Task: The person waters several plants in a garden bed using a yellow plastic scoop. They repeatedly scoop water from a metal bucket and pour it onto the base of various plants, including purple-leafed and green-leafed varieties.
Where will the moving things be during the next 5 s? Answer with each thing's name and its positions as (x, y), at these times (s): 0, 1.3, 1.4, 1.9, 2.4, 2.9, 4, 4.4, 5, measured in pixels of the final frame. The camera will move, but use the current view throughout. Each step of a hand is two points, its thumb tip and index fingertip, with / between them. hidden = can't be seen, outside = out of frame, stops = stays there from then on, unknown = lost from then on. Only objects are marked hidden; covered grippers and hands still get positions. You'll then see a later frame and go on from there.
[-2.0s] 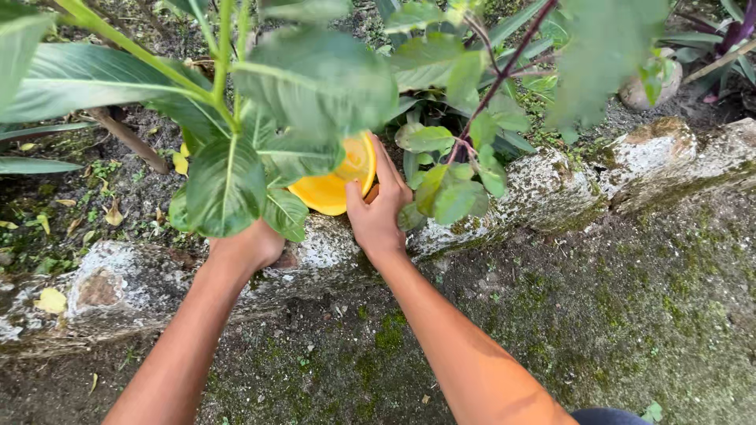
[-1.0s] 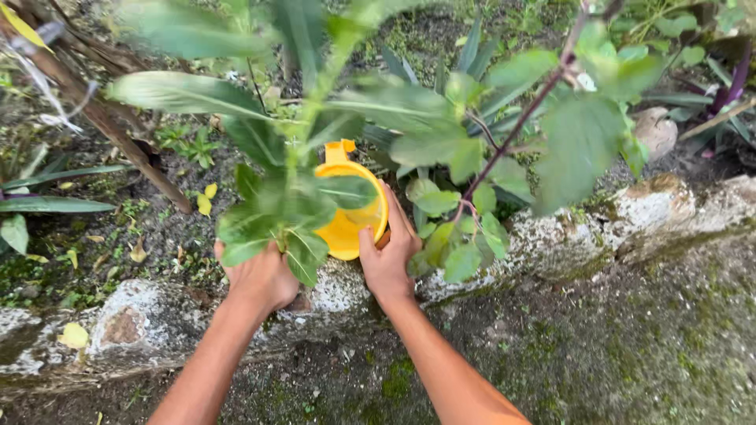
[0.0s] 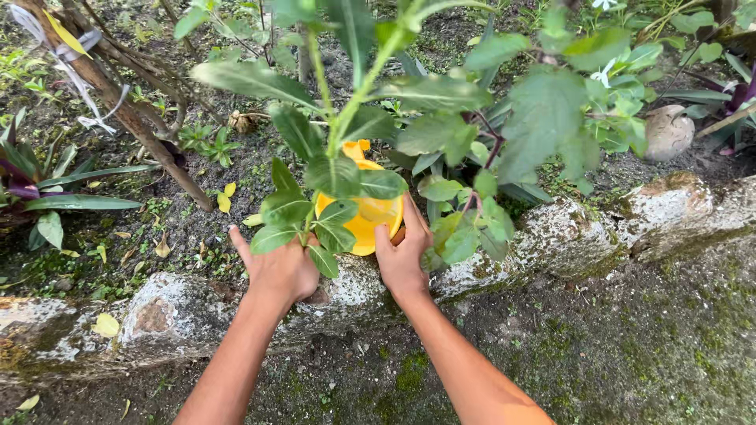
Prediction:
yellow plastic scoop: (366, 209) (347, 164) (344, 164) (306, 163) (320, 172) (339, 170) (330, 179) (327, 181) (316, 184)
green leafy plant with long stem: (337, 130) (370, 104) (370, 109) (367, 110) (358, 99) (366, 102) (366, 120) (372, 121) (374, 131)
left hand: (304, 258)/(310, 227) (307, 241)/(306, 203) (308, 235)/(303, 200) (303, 240)/(301, 205) (308, 236)/(303, 199) (308, 234)/(302, 199) (313, 240)/(308, 209) (313, 240)/(311, 218) (317, 258)/(312, 230)
right hand: (384, 221)/(398, 186) (367, 194)/(377, 152) (365, 195)/(372, 153) (330, 196)/(347, 151) (332, 189)/(351, 155) (355, 198)/(361, 180) (348, 204)/(350, 199) (347, 202)/(358, 180) (344, 200)/(347, 173)

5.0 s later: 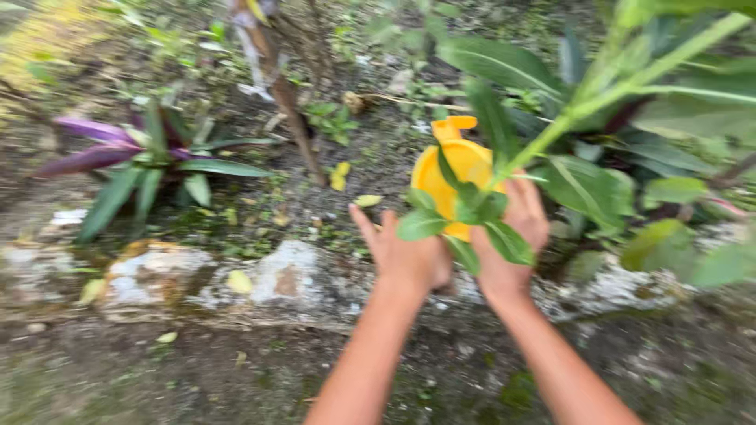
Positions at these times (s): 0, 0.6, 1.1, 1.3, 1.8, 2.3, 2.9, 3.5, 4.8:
yellow plastic scoop: (455, 183) (461, 181) (472, 181) (464, 180) (465, 175) (478, 184) (501, 175) (501, 179) (491, 181)
green leafy plant with long stem: (561, 124) (566, 119) (523, 133) (517, 135) (482, 133) (313, 167) stops
left hand: (440, 264)/(432, 232) (436, 249)/(432, 231) (430, 247)/(426, 213) (436, 245)/(430, 205) (434, 239)/(424, 208) (392, 159)/(405, 206) (453, 279)/(442, 210) (431, 317)/(426, 224) (422, 317)/(421, 223)
right hand: (485, 203)/(494, 173) (479, 204)/(499, 172) (487, 200)/(512, 159) (480, 203)/(497, 178) (489, 204)/(511, 165) (494, 208)/(526, 156) (515, 202)/(570, 155) (509, 205)/(559, 155) (506, 204)/(576, 155)

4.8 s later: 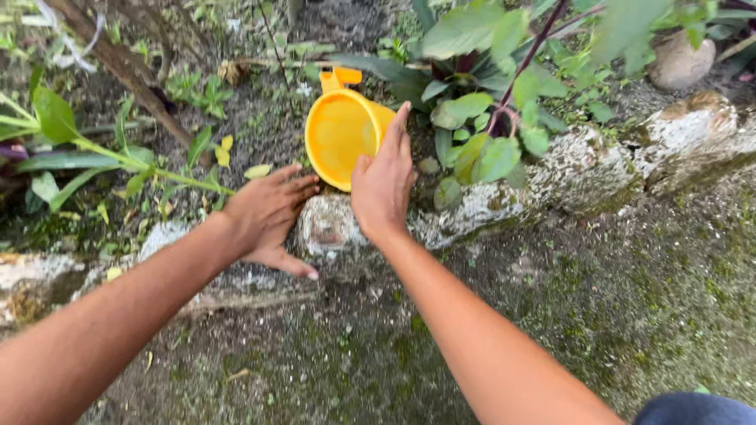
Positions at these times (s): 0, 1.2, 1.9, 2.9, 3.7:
yellow plastic scoop: (348, 136) (343, 140) (348, 141) (343, 145) (340, 148)
green leafy plant with long stem: (89, 144) (89, 144) (89, 144) (89, 144) (276, 129)
left hand: (310, 277)/(300, 189) (313, 277)/(292, 197) (304, 273)/(325, 192) (300, 250)/(271, 247) (355, 255)/(290, 186)
right hand: (369, 156)/(415, 100) (366, 157)/(381, 103) (368, 160)/(380, 107) (371, 165)/(382, 117) (366, 165)/(377, 117)

